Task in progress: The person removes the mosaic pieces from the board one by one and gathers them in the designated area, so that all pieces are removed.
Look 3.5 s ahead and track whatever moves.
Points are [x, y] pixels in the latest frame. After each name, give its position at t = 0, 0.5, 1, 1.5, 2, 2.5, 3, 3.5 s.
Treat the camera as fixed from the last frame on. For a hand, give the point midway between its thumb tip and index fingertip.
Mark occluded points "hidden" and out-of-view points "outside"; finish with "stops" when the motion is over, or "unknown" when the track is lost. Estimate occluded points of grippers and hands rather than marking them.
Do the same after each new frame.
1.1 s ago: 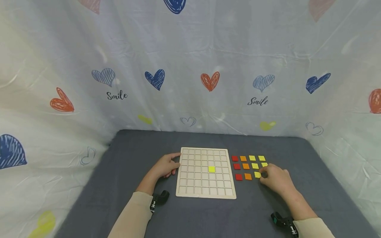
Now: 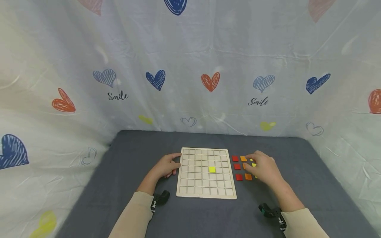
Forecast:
yellow square mosaic tile: [213, 169] [213, 169] [213, 169] [212, 169] [212, 166] [223, 160] [243, 158] [266, 167]
right hand: [244, 162] [227, 162] [214, 170] [214, 171] [214, 167] [224, 162] [244, 161] [267, 170]

